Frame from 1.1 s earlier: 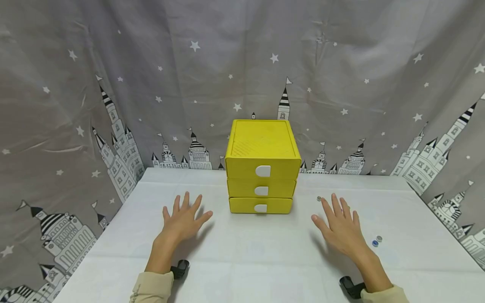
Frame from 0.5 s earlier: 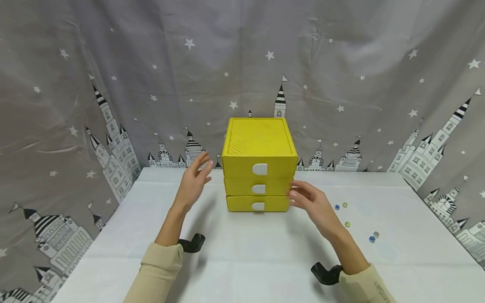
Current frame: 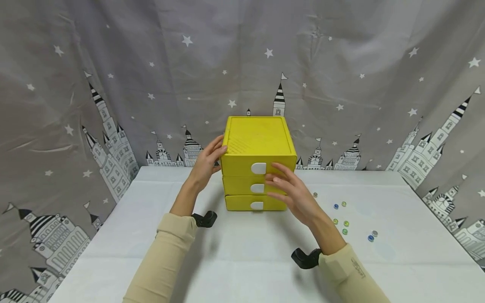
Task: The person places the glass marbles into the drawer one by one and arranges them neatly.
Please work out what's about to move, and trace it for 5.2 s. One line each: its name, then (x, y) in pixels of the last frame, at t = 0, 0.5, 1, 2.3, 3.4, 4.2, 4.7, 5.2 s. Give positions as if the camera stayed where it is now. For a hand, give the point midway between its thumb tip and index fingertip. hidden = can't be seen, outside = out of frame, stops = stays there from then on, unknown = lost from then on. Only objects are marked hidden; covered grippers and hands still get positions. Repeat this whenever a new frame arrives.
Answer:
yellow top drawer with white handle: (259, 166) (259, 166) (259, 165) (259, 175) (258, 181) stops
right hand: (264, 171) (257, 167) (255, 167) (256, 187) (256, 201) (256, 204) (261, 206) (282, 213)

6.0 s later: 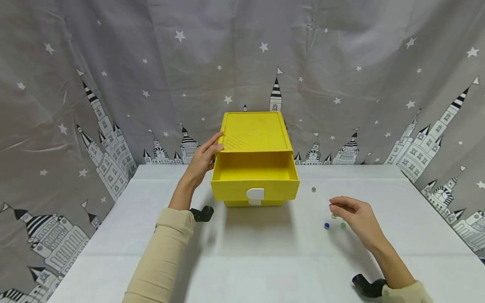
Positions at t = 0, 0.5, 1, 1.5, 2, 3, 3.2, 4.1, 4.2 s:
blue glass marble: (327, 226) (327, 226) (327, 226) (327, 225) (327, 227) (327, 227) (327, 226) (329, 217) (330, 214)
right hand: (319, 203) (320, 212) (316, 223) (316, 226) (317, 229) (317, 229) (317, 228) (318, 218) (319, 215)

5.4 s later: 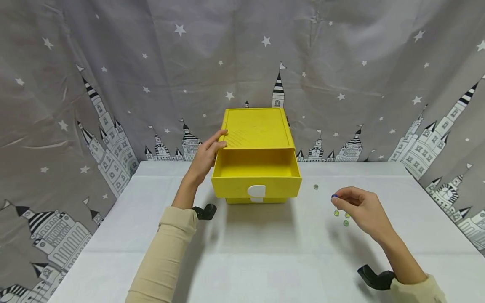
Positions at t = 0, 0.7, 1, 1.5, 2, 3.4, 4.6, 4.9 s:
blue glass marble: (335, 196) (314, 180) (311, 174) (295, 164) (285, 160) hidden hidden hidden
right hand: (322, 198) (304, 183) (300, 176) (286, 165) (275, 162) (270, 162) (293, 167) (306, 170)

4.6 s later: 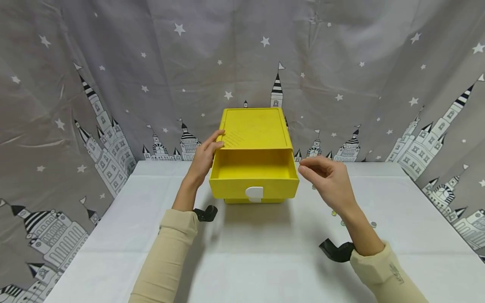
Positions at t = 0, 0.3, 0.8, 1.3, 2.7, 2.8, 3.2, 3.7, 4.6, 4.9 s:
right hand: (291, 167) (305, 170) (314, 177) (323, 188) (328, 198) (327, 199) (326, 201) (325, 203) (325, 210) (325, 212)

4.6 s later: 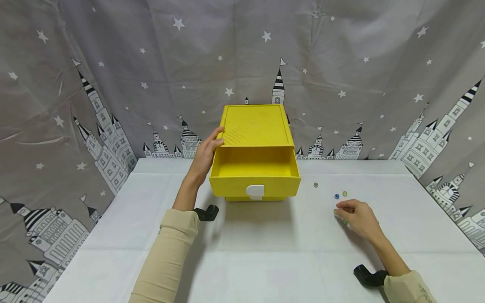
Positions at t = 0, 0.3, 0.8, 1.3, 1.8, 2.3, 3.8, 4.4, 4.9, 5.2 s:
green glass marble: (336, 211) (336, 211) (336, 211) (336, 211) (335, 212) (336, 210) (339, 198) (336, 192) (325, 188) (320, 183)
right hand: (327, 209) (326, 210) (326, 211) (326, 213) (326, 213) (327, 211) (328, 198) (326, 194) (315, 191) (311, 186)

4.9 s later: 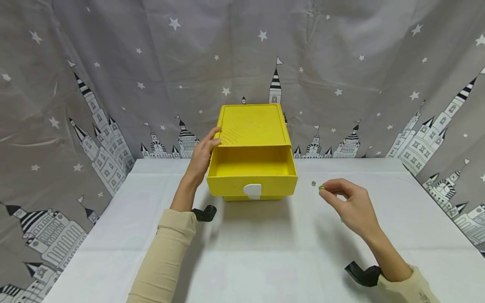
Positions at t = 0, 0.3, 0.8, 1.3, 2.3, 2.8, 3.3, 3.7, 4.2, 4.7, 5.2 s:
green glass marble: (321, 187) (316, 182) (306, 174) (290, 161) hidden hidden hidden hidden hidden hidden hidden
right hand: (312, 190) (308, 185) (297, 176) (281, 165) (280, 161) (283, 164) (290, 168) (297, 172) (310, 182) (320, 195) (324, 206)

